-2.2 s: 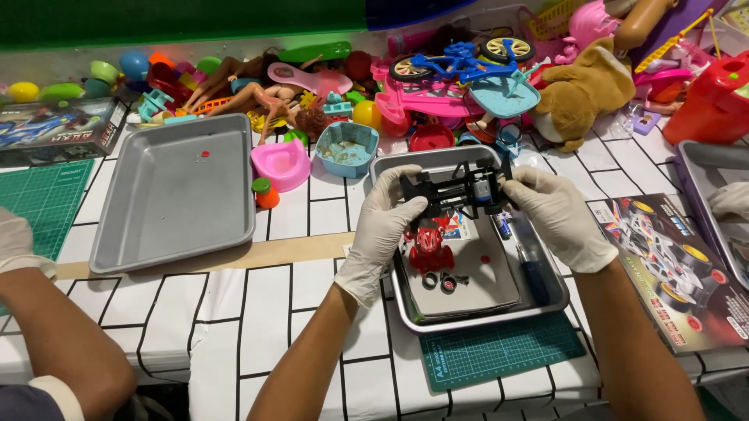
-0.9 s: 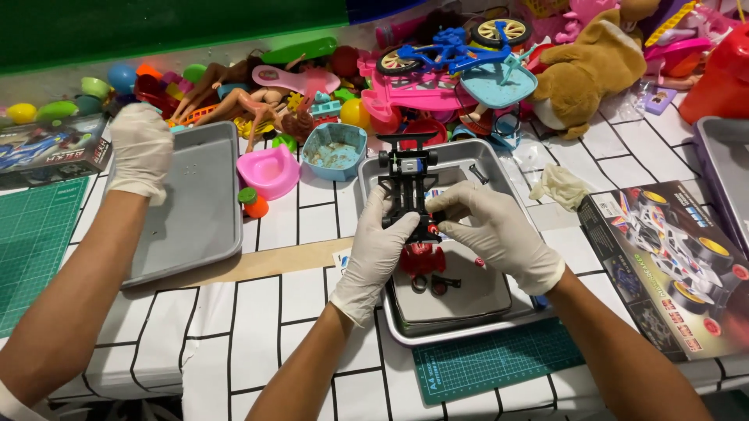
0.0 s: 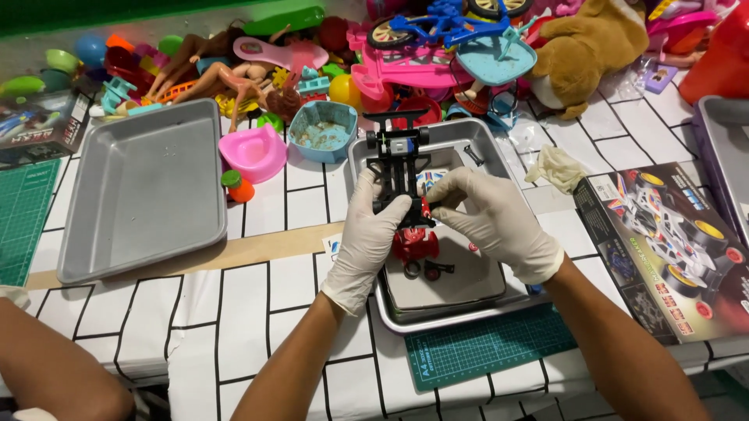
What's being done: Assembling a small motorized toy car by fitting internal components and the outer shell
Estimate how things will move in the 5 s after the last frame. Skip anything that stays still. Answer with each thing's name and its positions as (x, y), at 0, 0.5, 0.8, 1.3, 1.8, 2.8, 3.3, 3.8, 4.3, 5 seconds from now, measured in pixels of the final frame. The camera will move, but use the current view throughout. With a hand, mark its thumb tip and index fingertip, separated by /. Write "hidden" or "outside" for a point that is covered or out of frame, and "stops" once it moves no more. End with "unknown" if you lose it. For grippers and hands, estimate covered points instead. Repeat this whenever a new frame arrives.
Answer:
black toy car chassis: (399, 171) (383, 165) (357, 151) (396, 169) (392, 169) (396, 171) (382, 162) (353, 151) (352, 143) (439, 192)
small black tire: (432, 272) (432, 272) (430, 268) (434, 200) (429, 200) (429, 204) (419, 195) (388, 177) (395, 161) (403, 178)
small black tire: (412, 269) (412, 269) (412, 269) (412, 269) (412, 269) (412, 269) (412, 269) (419, 241) (427, 207) (489, 158)
left hand: (410, 196)/(397, 162) (398, 191)/(382, 161) (376, 176)/(355, 155) (410, 195)/(389, 166) (409, 195)/(389, 164) (416, 196)/(388, 161) (407, 189)/(381, 155) (333, 168)/(325, 152) (363, 163)/(346, 142) (359, 191)/(429, 179)
right hand: (427, 212)/(426, 195) (430, 204)/(443, 182) (435, 282)/(419, 254) (432, 212)/(428, 185) (423, 210)/(424, 184) (421, 211)/(425, 191) (437, 184)/(436, 163) (413, 269)/(408, 252) (427, 218)/(420, 198) (492, 148)/(484, 137)

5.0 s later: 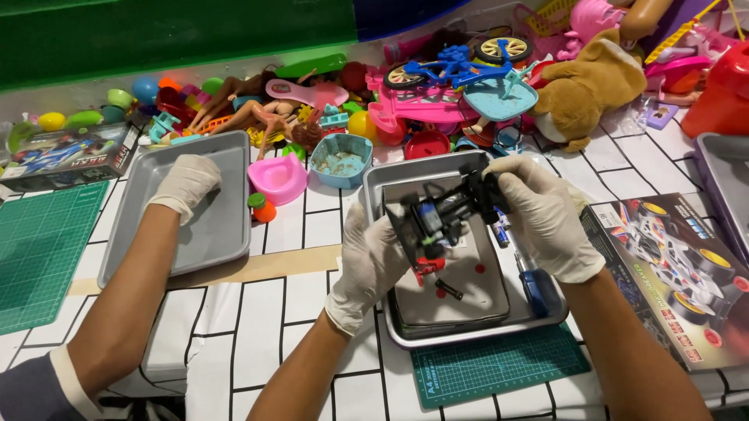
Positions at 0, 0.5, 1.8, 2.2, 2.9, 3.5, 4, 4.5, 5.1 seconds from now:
black toy car chassis: (445, 213) (436, 251) (419, 251) (419, 253) (428, 245) (427, 247) (427, 247) (428, 248) (419, 234)
small black tire: (413, 201) (417, 213) (391, 224) (391, 224) (400, 215) (399, 219) (401, 219) (399, 220) (394, 206)
small black tire: (491, 184) (468, 209) (438, 221) (436, 222) (448, 215) (446, 217) (447, 217) (447, 217) (441, 205)
left hand: (372, 209)/(435, 200) (442, 226)/(439, 208) (431, 210)/(418, 206) (434, 210)/(418, 209) (413, 215)/(413, 207) (432, 224)/(418, 200) (430, 218)/(419, 195) (431, 219)/(414, 192) (424, 215)/(414, 194)
right hand: (493, 175)/(487, 165) (467, 202)/(463, 185) (433, 228)/(439, 210) (434, 230)/(437, 215) (443, 214)/(456, 195) (439, 215)/(444, 189) (448, 207)/(443, 188) (446, 208)/(441, 190) (440, 211)/(445, 182)

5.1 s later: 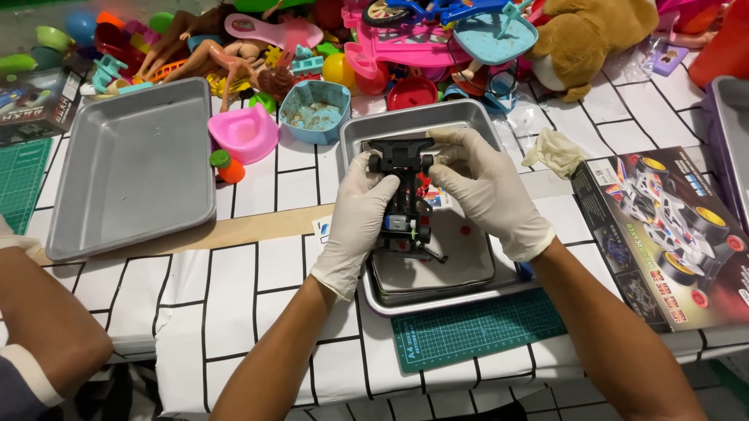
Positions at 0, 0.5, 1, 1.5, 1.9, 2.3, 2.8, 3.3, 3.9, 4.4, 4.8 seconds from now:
black toy car chassis: (403, 195) (368, 179) (370, 176) (369, 173) (400, 183) (417, 193) (416, 193) (412, 190) stops
small black tire: (374, 164) (333, 149) (339, 148) (340, 143) (373, 150) (398, 158) (398, 159) (386, 156) stops
small black tire: (427, 163) (383, 140) (388, 139) (388, 136) (422, 153) (425, 154) (429, 154) stops
black plastic retaining clip: (434, 254) (434, 254) (443, 218) (435, 211) (437, 170) (415, 186) (417, 187) (417, 179) (412, 176) stops
left hand: (408, 174)/(396, 150) (363, 162)/(346, 138) (370, 178)/(357, 134) (369, 177)/(337, 134) (396, 199)/(392, 153) (410, 206)/(411, 162) (408, 179)/(413, 157) (404, 171)/(406, 154) (409, 167)/(404, 147) (378, 182)/(381, 164) (389, 177)/(393, 155)
right hand: (426, 170)/(432, 137) (420, 242)/(411, 235) (432, 231)/(426, 221) (423, 225)/(409, 215) (446, 176)/(435, 163) (420, 186)/(418, 176) (419, 182)/(422, 175) (428, 174)/(439, 163) (422, 176)/(420, 166) stops

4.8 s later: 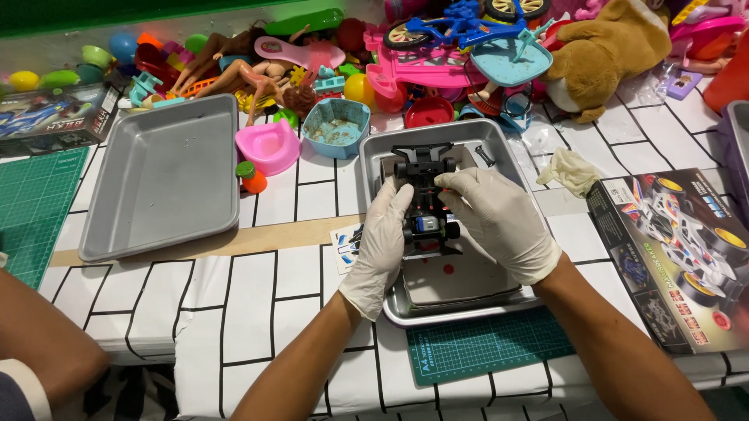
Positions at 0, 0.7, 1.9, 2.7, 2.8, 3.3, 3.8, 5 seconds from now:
black toy car chassis: (425, 201) (429, 201) (357, 169) (361, 158) (364, 165) (364, 174) (364, 175) (416, 203)
red toy car body shell: hidden hidden (430, 205) (455, 232) (451, 230) (447, 227) (432, 231) (420, 186)
small black tire: (400, 171) (403, 169) (318, 153) (323, 140) (326, 146) (331, 153) hidden hidden
small black tire: (449, 166) (456, 167) (360, 129) (364, 116) (368, 125) (371, 133) (369, 133) hidden
black plastic retaining clip: (426, 189) (430, 189) (350, 160) (354, 148) (357, 155) (359, 163) (359, 163) hidden
left hand: (406, 190)/(410, 169) (431, 186)/(425, 161) (342, 159)/(316, 137) (342, 150)/(336, 159) (353, 155)/(346, 147) (348, 155)/(350, 139) (342, 151)/(361, 139) (416, 176)/(418, 143)
right hand: (440, 192)/(435, 182) (443, 190)/(463, 175) (474, 182)/(454, 178) (461, 186)/(442, 185) (455, 189)/(439, 184) (438, 253)/(449, 208) (434, 255)/(443, 218) (431, 196)/(433, 149)

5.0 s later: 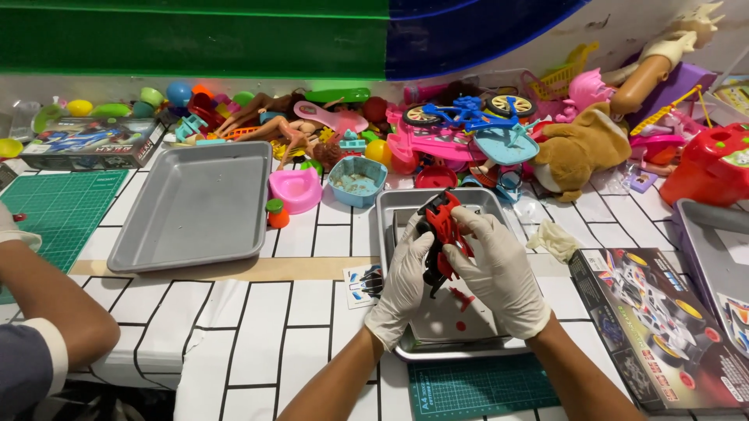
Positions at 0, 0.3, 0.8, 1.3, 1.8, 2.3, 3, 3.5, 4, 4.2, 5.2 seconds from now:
black toy car chassis: (432, 248) (436, 248) (440, 248) (446, 249) (422, 238) (423, 239) (426, 230) (376, 205) (381, 205) (380, 204) (405, 222)
red toy car body shell: (445, 229) (449, 230) (453, 228) (453, 230) (424, 228) (423, 230) (426, 221) (372, 197) (378, 197) (377, 195) (402, 213)
small black body lock: (405, 274) (405, 274) (405, 274) (405, 274) (405, 274) (405, 274) (405, 274) (405, 274) (408, 271) (409, 270) (435, 237)
left hand: (435, 225)/(437, 200) (438, 226)/(441, 201) (438, 226)/(439, 198) (446, 229)/(439, 200) (413, 219)/(410, 204) (419, 222)/(410, 205) (450, 237)/(433, 212) (391, 205)/(372, 195) (396, 206)/(378, 197) (397, 205)/(377, 196) (426, 220)/(399, 208)
right hand: (445, 243)/(451, 204) (447, 244)/(457, 207) (451, 241)/(458, 206) (451, 240)/(460, 206) (442, 271)/(439, 224) (434, 271)/(429, 230) (439, 265)/(440, 228) (410, 275)/(410, 264) (408, 284)/(409, 274) (416, 277)/(411, 266) (439, 237)/(432, 231)

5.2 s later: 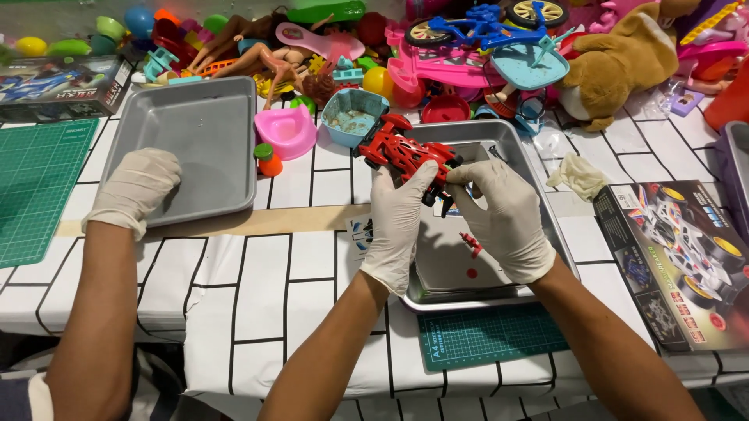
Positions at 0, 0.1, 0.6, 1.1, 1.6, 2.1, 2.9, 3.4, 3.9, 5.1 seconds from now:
black toy car chassis: (410, 164) (410, 164) (407, 163) (385, 152) (391, 153) (416, 165) (415, 167) (411, 163) (426, 167) (403, 157)
red toy car body shell: (406, 153) (406, 153) (404, 152) (381, 141) (388, 143) (413, 155) (410, 156) (408, 154) (423, 158) (398, 147)
small red spoiler: (472, 244) (472, 244) (472, 244) (472, 244) (477, 215) (456, 180) (451, 180) (447, 176) (455, 181) (425, 172)
left hand: (435, 161)/(402, 148) (439, 163)/(404, 148) (437, 162)/(398, 147) (408, 145)/(375, 136) (415, 152)/(381, 143) (433, 163)/(397, 144) (437, 165)/(401, 147) (439, 168)/(401, 150) (455, 176)/(421, 155) (414, 152)/(390, 136)
right hand: (450, 180)/(443, 174) (451, 178)/(445, 174) (445, 185)/(451, 170) (469, 234)/(477, 223) (460, 222)/(466, 208) (455, 184)/(452, 172) (444, 201)/(448, 169) (448, 196)/(446, 172) (471, 180)/(493, 124) (467, 253)/(464, 244)

